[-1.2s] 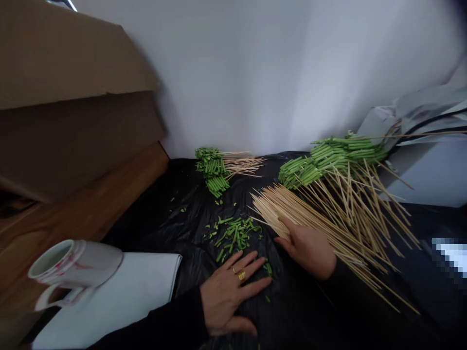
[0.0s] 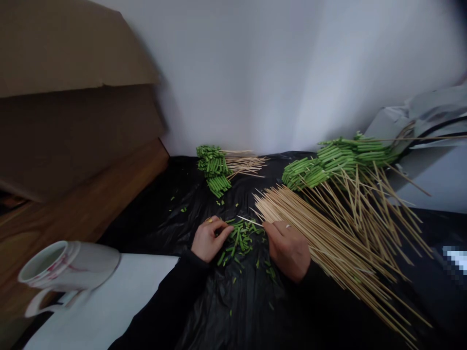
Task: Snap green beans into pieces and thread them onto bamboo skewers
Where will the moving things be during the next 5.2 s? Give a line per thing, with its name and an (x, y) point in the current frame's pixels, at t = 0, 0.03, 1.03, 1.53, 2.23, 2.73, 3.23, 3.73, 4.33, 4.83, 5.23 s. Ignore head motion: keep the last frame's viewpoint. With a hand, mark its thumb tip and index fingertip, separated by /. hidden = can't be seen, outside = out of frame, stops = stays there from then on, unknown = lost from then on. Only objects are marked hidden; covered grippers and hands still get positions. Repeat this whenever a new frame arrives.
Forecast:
bamboo skewer: (257, 224) (257, 224) (257, 226) (257, 226) (256, 227) (253, 228) (251, 231) stops
green bean piece: hidden hidden hidden hidden hidden (226, 217) (229, 221) (230, 222) stops
left hand: (234, 228)/(231, 233) (235, 230)/(230, 235) (222, 225)/(221, 221) (233, 232)/(233, 232) (237, 232)/(238, 230) (229, 222)/(230, 217) (229, 224)/(230, 219) (230, 227)/(229, 221) (230, 227)/(228, 222) (233, 230)/(231, 225) (233, 229)/(231, 224)
right hand: (270, 231)/(263, 229) (270, 231)/(263, 230) (267, 233)/(262, 235) (268, 233)/(264, 236) (266, 234)/(261, 233) (265, 238)/(254, 228) (265, 240)/(253, 230) (266, 241)/(253, 230) (265, 242)/(253, 230) (265, 242)/(253, 235) (263, 241)/(256, 244)

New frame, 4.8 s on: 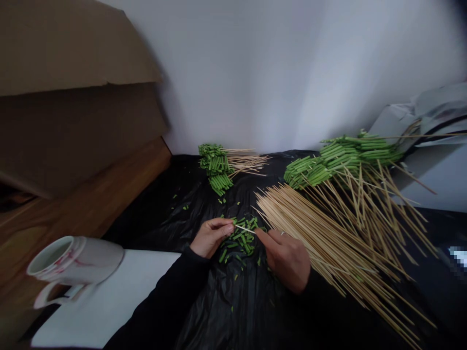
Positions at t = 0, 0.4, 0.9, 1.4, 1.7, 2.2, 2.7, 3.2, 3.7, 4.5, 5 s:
green bean piece: (233, 223) (234, 222) (234, 225) (249, 237) (259, 226) (258, 227) stops
green bean piece: hidden hidden hidden hidden hidden hidden (230, 213) (225, 213) (223, 213) (219, 215) (219, 215)
left hand: (234, 228)/(233, 222) (235, 226)/(232, 221) (236, 230)/(233, 226) (250, 243)/(246, 238) (231, 220)/(232, 218) (226, 221)/(230, 218) (231, 221)/(233, 215) (226, 219)/(225, 211) (239, 225)/(240, 225) (237, 224)/(238, 218) (235, 223)/(236, 219)
right hand: (267, 240)/(254, 233) (265, 239)/(258, 242) (267, 240)/(257, 240) (261, 246)/(252, 245) (268, 235)/(261, 234) stops

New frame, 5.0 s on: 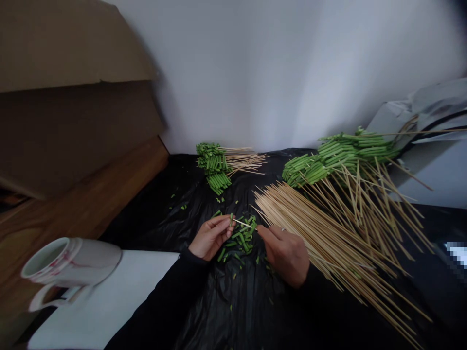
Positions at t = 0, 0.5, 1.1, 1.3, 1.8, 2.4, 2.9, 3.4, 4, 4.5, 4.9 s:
green bean piece: (231, 219) (231, 219) (232, 220) (232, 220) (234, 222) (235, 223) (249, 232) (254, 226) (253, 227) (250, 230) (250, 231)
left hand: (233, 222)/(234, 218) (232, 222)/(233, 218) (233, 222)/(234, 219) (233, 223)/(234, 221) (236, 226)/(236, 223) (236, 226)/(235, 222) (250, 236)/(247, 234) (234, 225)/(236, 224) (228, 237)/(225, 239) (228, 225)/(229, 221) (230, 225)/(229, 221)
right hand: (265, 236)/(255, 231) (264, 236)/(257, 233) (264, 236)/(257, 234) (265, 237)/(257, 235) (264, 238)/(256, 239) (262, 239)/(256, 241) (259, 240)/(253, 242) (263, 235)/(257, 237) (263, 236)/(258, 237) (260, 239)/(256, 241) (261, 239)/(256, 243)

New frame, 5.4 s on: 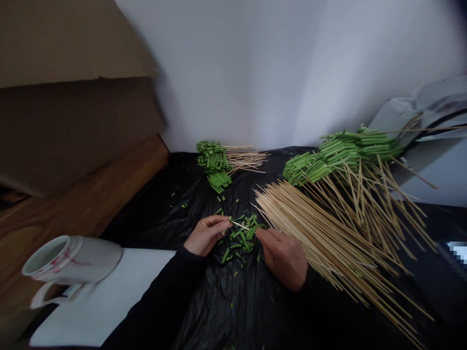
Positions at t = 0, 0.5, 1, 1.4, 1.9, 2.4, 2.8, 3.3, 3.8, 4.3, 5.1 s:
green bean piece: (230, 220) (232, 221) (234, 224) (234, 223) (235, 225) (246, 233) (250, 226) (249, 227) (247, 229) stops
green bean piece: hidden hidden hidden hidden hidden hidden (226, 256) (227, 254) (227, 220) (228, 220) (230, 222)
left hand: (232, 223)/(230, 219) (233, 225)/(232, 220) (235, 226)/(233, 223) (235, 224)/(233, 222) (238, 226)/(235, 225) (247, 236)/(244, 233) (236, 229)/(234, 232) (229, 258)/(223, 257) (229, 223)/(229, 220) stops

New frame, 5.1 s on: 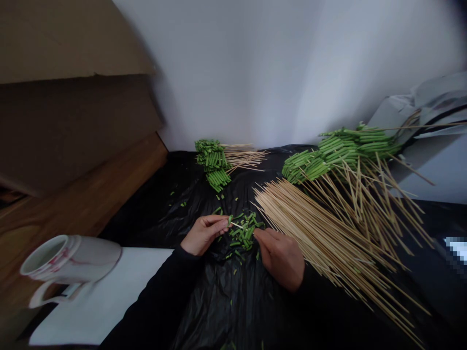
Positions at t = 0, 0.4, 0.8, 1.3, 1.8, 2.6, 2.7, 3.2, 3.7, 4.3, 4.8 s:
bamboo skewer: (247, 230) (248, 229) (247, 232) (247, 232) (245, 228) (253, 218) (253, 218) (250, 220) (246, 228) stops
green bean piece: (252, 232) (253, 231) (252, 234) (252, 234) (250, 231) (258, 222) (259, 222) (256, 224) (252, 231) stops
green bean piece: (249, 231) (250, 230) (249, 233) (249, 233) (248, 230) (256, 220) (256, 220) (253, 222) (249, 230) stops
green bean piece: (246, 229) (247, 229) (246, 231) (247, 231) (246, 229) (253, 218) (253, 218) (250, 221) (246, 228) stops
green bean piece: (229, 221) (233, 217) (233, 222) (235, 223) (243, 227) (250, 217) (250, 217) (247, 219) (243, 226) (243, 227) (243, 230)
left hand: (230, 223)/(230, 219) (233, 221)/(233, 216) (234, 225)/(233, 222) (236, 225)/(235, 223) (244, 230)/(243, 226) (237, 247)/(234, 244) (236, 247)/(234, 246) (228, 221)/(228, 214) (229, 222)/(229, 216) (228, 221)/(227, 218) (232, 225)/(231, 222)
right hand: (259, 237)/(252, 238) (260, 236)/(253, 236) (258, 238)/(252, 241) (258, 238)/(251, 241) (258, 237)/(250, 240) (265, 228)/(259, 230) (265, 228)/(259, 230) (264, 231)/(256, 231) (260, 236)/(252, 237) stops

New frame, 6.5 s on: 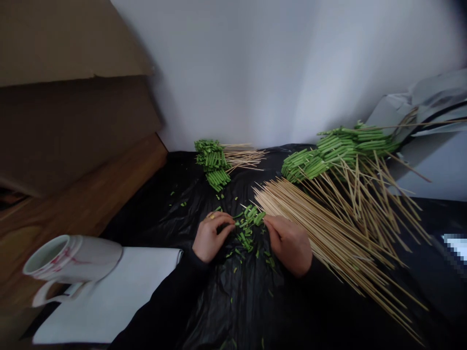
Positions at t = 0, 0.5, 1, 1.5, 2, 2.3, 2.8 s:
bamboo skewer: (255, 214) (249, 220) (246, 225) (246, 225) (246, 228) (245, 229) (256, 212)
green bean piece: (261, 218) (255, 224) (253, 228) (253, 229) (252, 231) (251, 233) (263, 216)
green bean piece: (258, 216) (253, 222) (250, 227) (250, 227) (249, 230) (248, 231) (260, 214)
green bean piece: (256, 215) (250, 221) (248, 225) (248, 226) (247, 228) (246, 230) (257, 212)
green bean piece: (253, 213) (247, 219) (245, 224) (245, 224) (244, 227) (243, 228) (254, 210)
green bean piece: (250, 211) (244, 218) (242, 222) (242, 222) (241, 225) (240, 226) (251, 208)
green bean piece: (236, 224) (227, 211) (230, 215) (232, 217) (234, 220) (237, 225) (248, 206)
left hand: (235, 225)/(236, 226) (226, 215)/(226, 209) (230, 219)/(232, 213) (232, 221)/(232, 215) (234, 222)/(233, 219) (238, 227)/(235, 223) (243, 232)/(247, 232)
right hand: (268, 223)/(260, 221) (263, 229)/(255, 230) (261, 233)/(254, 234) (261, 234)/(256, 238) (261, 235)/(253, 238) (259, 237)/(252, 241) (271, 220)/(263, 219)

